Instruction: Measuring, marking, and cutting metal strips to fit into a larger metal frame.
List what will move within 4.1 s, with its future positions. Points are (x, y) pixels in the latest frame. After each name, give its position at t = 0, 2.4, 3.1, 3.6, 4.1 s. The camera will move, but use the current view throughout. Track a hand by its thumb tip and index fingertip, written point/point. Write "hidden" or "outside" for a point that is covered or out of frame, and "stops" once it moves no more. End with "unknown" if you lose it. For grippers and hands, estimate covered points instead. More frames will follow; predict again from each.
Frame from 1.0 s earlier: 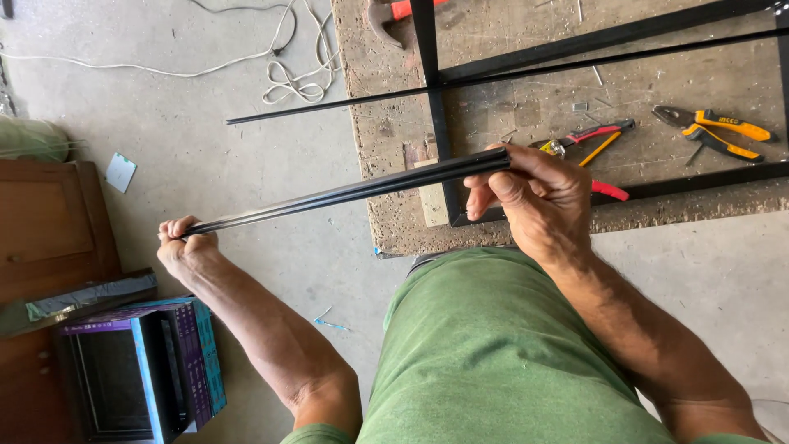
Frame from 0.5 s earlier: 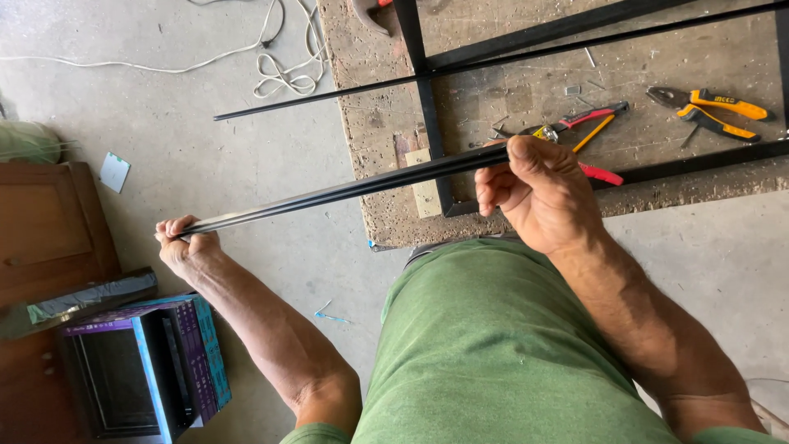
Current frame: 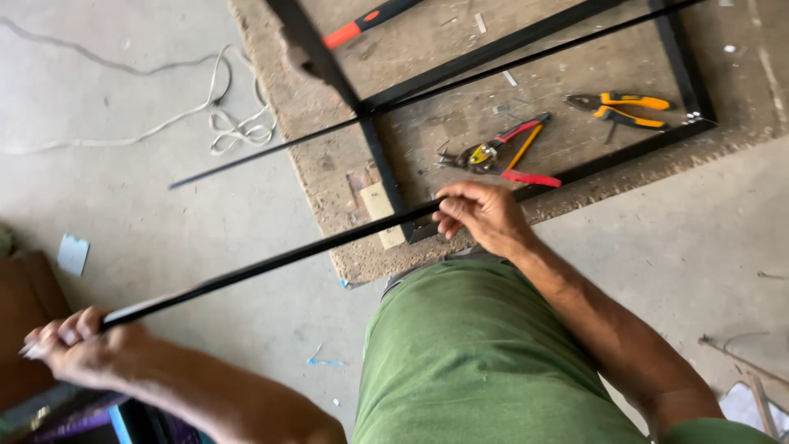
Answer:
black metal channel strip: (253, 270) hidden hidden (446, 331) (555, 155)
red-handled tin snips: (496, 153) (496, 153) (499, 153) outside outside
right hand: (442, 208)/(435, 200) (584, 188)/(563, 203) (529, 176)/(500, 131) (788, 101)/outside (753, 67)/outside

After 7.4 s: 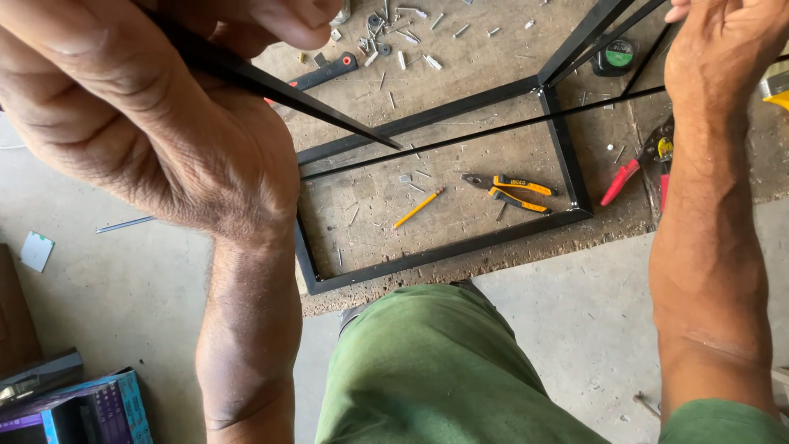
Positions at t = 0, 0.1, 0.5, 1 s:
black metal channel strip: hidden (264, 79) (233, 60) (250, 68)
shorter black metal strip: (610, 37) (615, 34) (649, 4) hidden
right hand: outside/(689, 15) outside/(693, 2) outside outside

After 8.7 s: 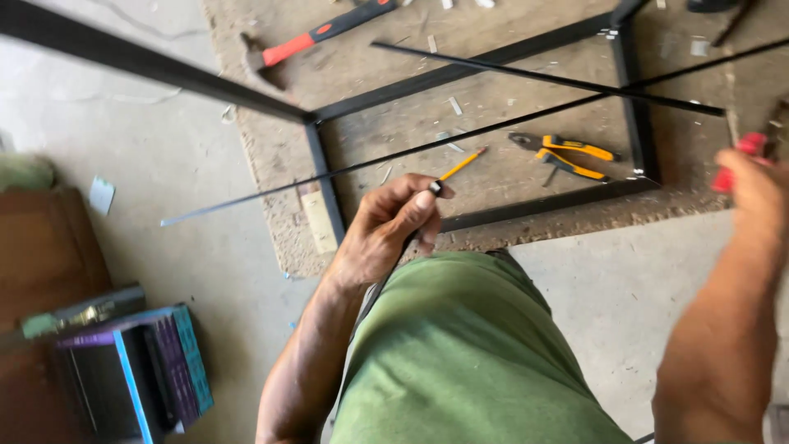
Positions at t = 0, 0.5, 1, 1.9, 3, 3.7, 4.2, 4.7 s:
black metal channel strip: (385, 274) (342, 234) (221, 324) (210, 309) (212, 310) (217, 305) stops
red-handled tin snips: (755, 150) (595, 222) (387, 286) (366, 279) (373, 279) (375, 275) (379, 275) (383, 277)
left hand: (428, 198)/(450, 196) (331, 246)/(355, 240) (230, 312)/(262, 298) (214, 299)/(245, 291) (218, 301)/(248, 288) (224, 296)/(253, 285) stops
right hand: (722, 154)/(736, 160) (573, 295)/(571, 230) (415, 293)/(379, 253) (390, 282)/(358, 250) (400, 278)/(362, 250) (401, 276)/(366, 248) (406, 275)/(370, 248) (407, 280)/(376, 251)

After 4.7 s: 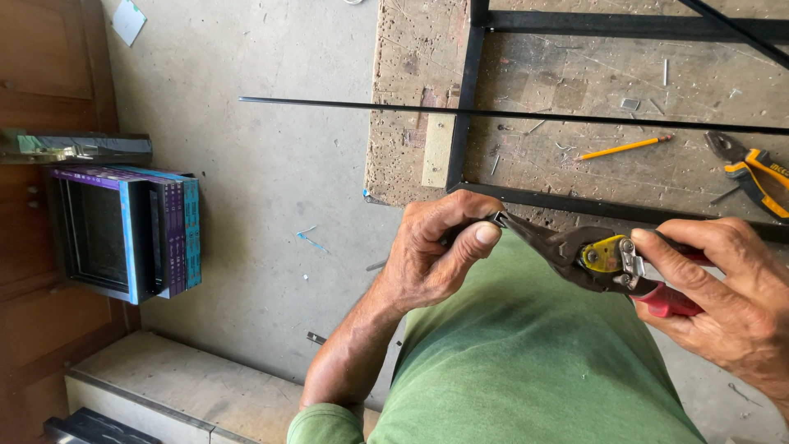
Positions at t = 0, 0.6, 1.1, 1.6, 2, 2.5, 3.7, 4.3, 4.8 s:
black metal channel strip: (454, 233) (454, 232) (453, 231) (456, 230) (456, 233) (454, 237) (463, 249) (382, 274) (380, 266)
red-handled tin snips: (610, 261) (611, 262) (610, 260) (613, 255) (613, 258) (613, 260) (633, 267) (633, 270) (626, 270)
left hand: (491, 230)/(500, 223) (492, 229)/(501, 223) (491, 226)/(501, 226) (494, 224)/(505, 230) (494, 229)/(506, 233) (493, 232)/(501, 239) (500, 241)/(515, 233) (503, 246)/(517, 229) (507, 249)/(518, 231)
right hand: (639, 275)/(641, 232) (639, 273)/(640, 234) (644, 270)/(638, 234) (653, 265)/(643, 228) (649, 267)/(645, 232) (646, 266)/(648, 234) (658, 293)/(658, 235) (662, 287)/(658, 238) (656, 278)/(653, 239)

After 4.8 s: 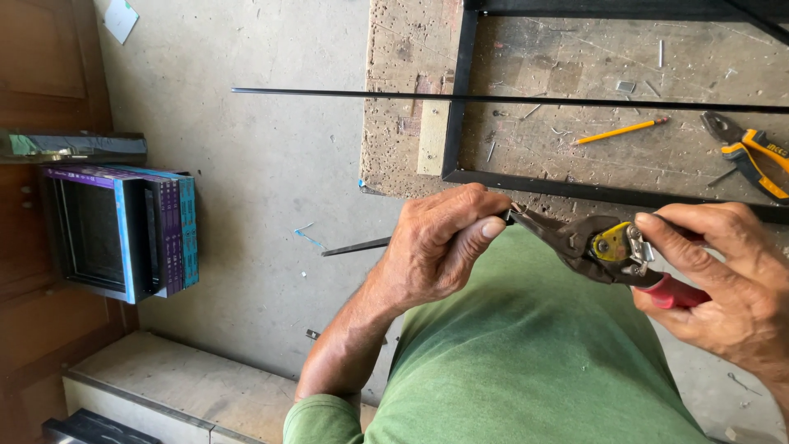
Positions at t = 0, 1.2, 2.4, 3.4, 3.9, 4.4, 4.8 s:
black metal channel strip: (370, 245) (373, 240) (522, 211) (470, 223) (473, 228) (473, 231) (473, 235)
red-handled tin snips: (619, 250) (625, 247) (651, 248) (635, 247) (635, 245) (634, 252) (633, 258)
left hand: (497, 225)/(509, 208) (497, 221)/(510, 216) (509, 220)/(510, 223) (516, 225)/(524, 220) (517, 231)/(524, 220) (518, 238)/(522, 229) (516, 242)/(521, 233)
right hand: (649, 258)/(645, 217) (653, 252)/(655, 214) (683, 266)/(675, 207) (659, 264)/(652, 206) (659, 253)/(661, 206) (666, 261)/(660, 213) (665, 265)/(663, 219)

